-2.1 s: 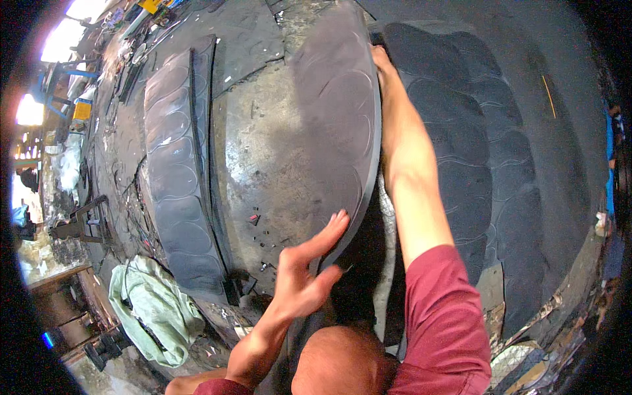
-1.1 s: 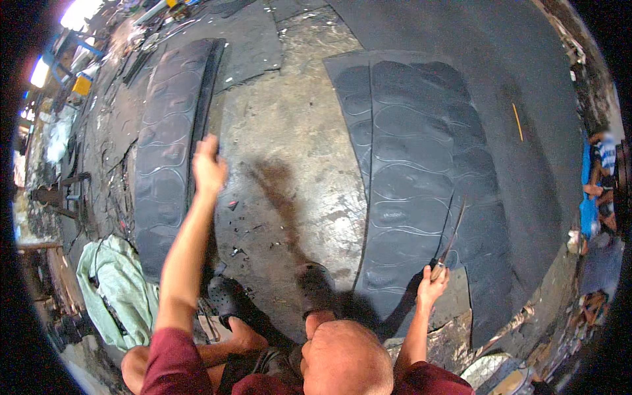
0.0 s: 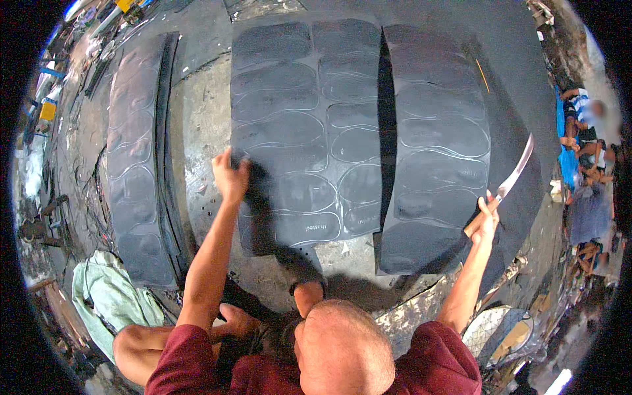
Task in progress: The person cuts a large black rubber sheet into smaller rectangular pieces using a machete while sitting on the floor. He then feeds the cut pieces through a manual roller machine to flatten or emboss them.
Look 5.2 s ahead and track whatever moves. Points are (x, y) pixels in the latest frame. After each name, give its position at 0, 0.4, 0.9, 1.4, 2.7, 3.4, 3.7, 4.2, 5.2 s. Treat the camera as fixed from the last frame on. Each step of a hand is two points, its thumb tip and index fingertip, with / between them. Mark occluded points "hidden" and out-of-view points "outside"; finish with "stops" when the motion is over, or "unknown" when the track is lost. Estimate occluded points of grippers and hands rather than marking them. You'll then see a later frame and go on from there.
machete with wooden handle: (508, 184) (454, 175) (351, 242) (343, 185) (326, 30) (278, 15) (272, 38) (474, 187) (309, 106)
black rubber strip with sole outlines: (434, 153) (424, 113) stops
black rubber strip with sole outlines: (281, 138) (281, 148) (295, 158) (294, 160) (264, 107) (152, 163) (181, 137) (193, 184) (193, 184)
black rubber strip with sole outlines: (351, 128) (356, 139) (349, 115) (349, 115) (349, 115) (349, 115) (349, 115) (349, 115) (237, 141)
left hand: (249, 163)/(230, 150) (328, 235)/(342, 211) (336, 242)/(343, 226) (338, 232)/(341, 220) (183, 306)/(160, 277) (153, 326)/(136, 307) (156, 321)/(138, 305) (311, 232)/(314, 215) (208, 194)/(197, 188)
right hand: (480, 198)/(486, 190) (434, 209)/(438, 204) (353, 293)/(357, 281) (340, 231)/(342, 225) (315, 30)/(319, 31) (274, 22)/(275, 32) (255, 72)/(257, 76) (457, 202)/(467, 202) (281, 134)/(291, 128)

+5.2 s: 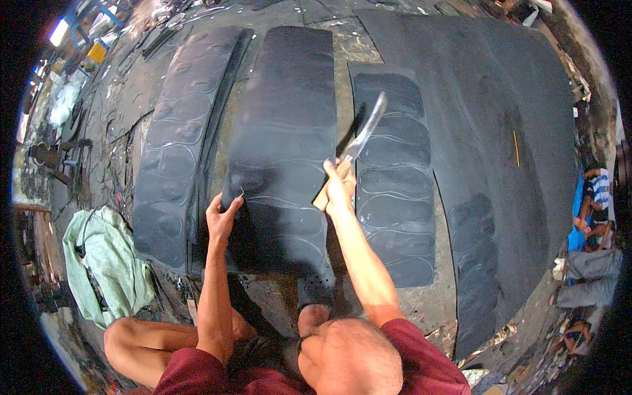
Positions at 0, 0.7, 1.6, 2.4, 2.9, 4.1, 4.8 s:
machete with wooden handle: (357, 143) (469, 166) (280, 131) (333, 160) (231, 133) (450, 262) (447, 291)
black rubber strip with sole outlines: (393, 178) (384, 175) (175, 157) (175, 157) hidden hidden hidden
black rubber strip with sole outlines: (284, 158) (266, 149) (266, 149) (262, 165) (164, 168) (278, 97) (278, 97)
large black rubber sheet: (499, 158) (499, 158) (499, 158) (499, 158) (499, 158) (499, 158) (528, 243)
left hand: (241, 199)/(230, 190) (310, 213)/(298, 189) (177, 194)/(169, 184) (250, 181)/(223, 181) (140, 185)/(123, 187) (420, 192)/(416, 191) (461, 206)/(450, 204)
right hand: (326, 163)/(335, 159) (441, 194)/(449, 188) (265, 182)/(281, 166) (320, 177)/(321, 178) (212, 180)/(220, 168) (427, 262)/(423, 262) (416, 295)/(417, 294)

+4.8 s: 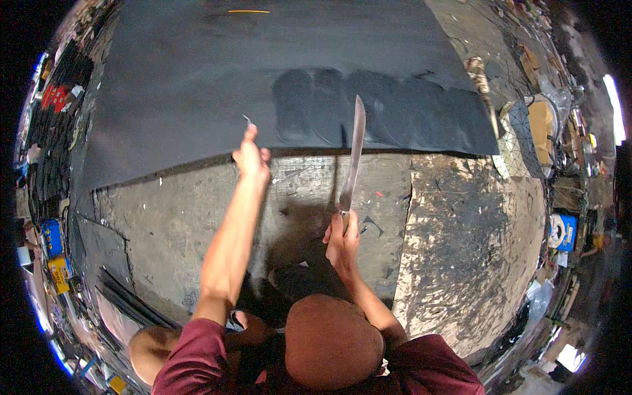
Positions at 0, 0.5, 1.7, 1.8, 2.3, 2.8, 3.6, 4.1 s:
machete with wooden handle: (353, 168) (329, 224) (305, 117) (308, 105) (492, 160) (486, 185) (410, 199) (450, 260)
large black rubber sheet: (276, 74) (275, 123) (263, 123) (267, 119) (283, 106) (277, 126) (399, 81) (399, 81)
left hand: (253, 125)/(252, 134) (300, 189)/(294, 190) (284, 183)/(279, 180) (284, 182)/(278, 176) (240, 208)/(236, 211) (248, 241)/(246, 247) (245, 308)/(241, 301) (318, 393)/(310, 376)
right hand: (333, 216)/(339, 206) (329, 262)/(334, 251) (291, 178)/(297, 167) (286, 177)/(294, 167) (463, 185)/(474, 186) (473, 208)/(485, 207) (409, 241)/(412, 230) (460, 301)/(461, 289)

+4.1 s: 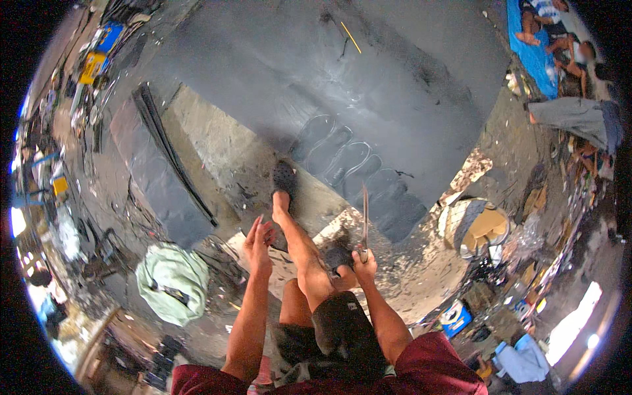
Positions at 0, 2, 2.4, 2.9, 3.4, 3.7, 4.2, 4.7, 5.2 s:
machete with wooden handle: (365, 225) (433, 214) (435, 210) (409, 184) (384, 160) (369, 140) (339, 114) (318, 97) (332, 139)
shorter black rubber strip with sole outlines: hidden (391, 204) (393, 205) (398, 209) (404, 209) (403, 210) (376, 201) (345, 202) (335, 228)
left hand: (261, 226)/(260, 218) (427, 217)/(429, 211) (428, 217)/(430, 210) (430, 216)/(431, 212) (429, 232)/(429, 229) (428, 248)/(427, 244) (406, 284)/(402, 280) (384, 306)/(376, 308) (371, 340)/(364, 342)
right hand: (355, 252)/(360, 248) (442, 227)/(441, 220) (444, 225)/(443, 218) (425, 200)/(419, 195) (400, 179)/(393, 173) (379, 156)/(372, 151) (344, 121)/(339, 117) (322, 106)/(318, 103) (334, 146)/(333, 151)

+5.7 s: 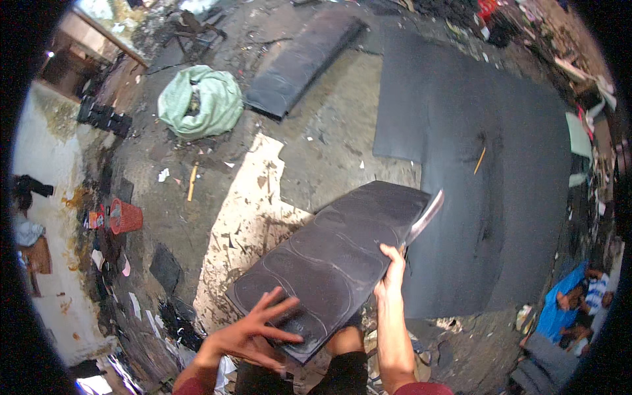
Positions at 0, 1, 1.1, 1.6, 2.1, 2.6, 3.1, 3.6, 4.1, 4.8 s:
machete with wooden handle: (415, 229) (351, 42) (349, 37) (354, 55) hidden hidden hidden hidden hidden hidden
shorter black rubber strip with sole outlines: (331, 262) (295, 55) (297, 48) (309, 50) (322, 69) (319, 63) (313, 52) (272, 22) (242, 33) (248, 47)
stack of black rubber strips: (304, 67) (304, 67) (304, 67) (304, 67) (322, 67) (319, 62) (313, 51) (272, 20) (242, 32) (243, 48)
left hand: (281, 357)/(295, 330) (254, 50)/(247, 57) (263, 41)/(255, 46) (276, 45)/(271, 49) (289, 53)/(284, 64) (287, 50)/(285, 64) (282, 42)/(282, 54) (244, 7)/(240, 18) (216, 24)/(217, 30) (243, 36)/(242, 42)
right hand: (382, 246)/(385, 234) (329, 53)/(337, 57) (330, 45)/(337, 49) (337, 60)/(342, 61) (348, 70)/(346, 72) (341, 59)/(334, 63) (338, 40)/(328, 43) (300, 4)/(290, 10) (258, 18)/(250, 24) (300, 17)/(303, 17)

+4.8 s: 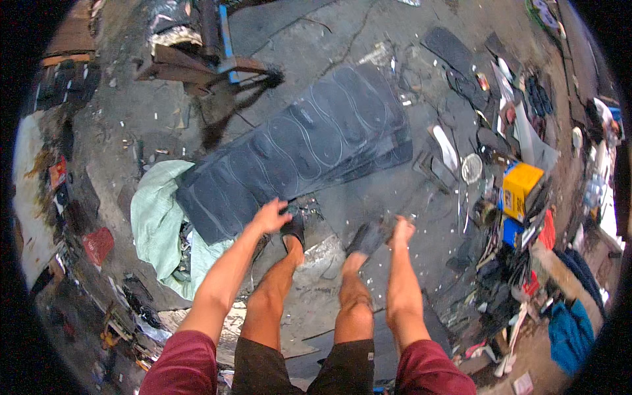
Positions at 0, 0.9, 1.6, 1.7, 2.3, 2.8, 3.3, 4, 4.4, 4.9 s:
shorter black rubber strip with sole outlines: (291, 153) (291, 153) (291, 153) (291, 153) (291, 153) (291, 153) (291, 153) (334, 126) (370, 97) (325, 36)
manual roller with metal crank: (180, 30) (180, 30) (180, 30) (180, 30) (224, 19) (201, 16) (192, 11) (192, 17) (183, 32) (189, 31)
left hand: (289, 216)/(284, 201) (350, 272)/(341, 265) (191, 60)/(209, 93) (189, 58)/(207, 92) (231, 84)/(239, 110) (338, 79)/(332, 113) (365, 76)/(353, 108) (342, 133)/(355, 169) (390, 124)/(405, 148) (366, 70)/(380, 75)
right hand: (398, 215)/(400, 218) (425, 37)/(425, 33) outside outside outside outside outside outside outside outside

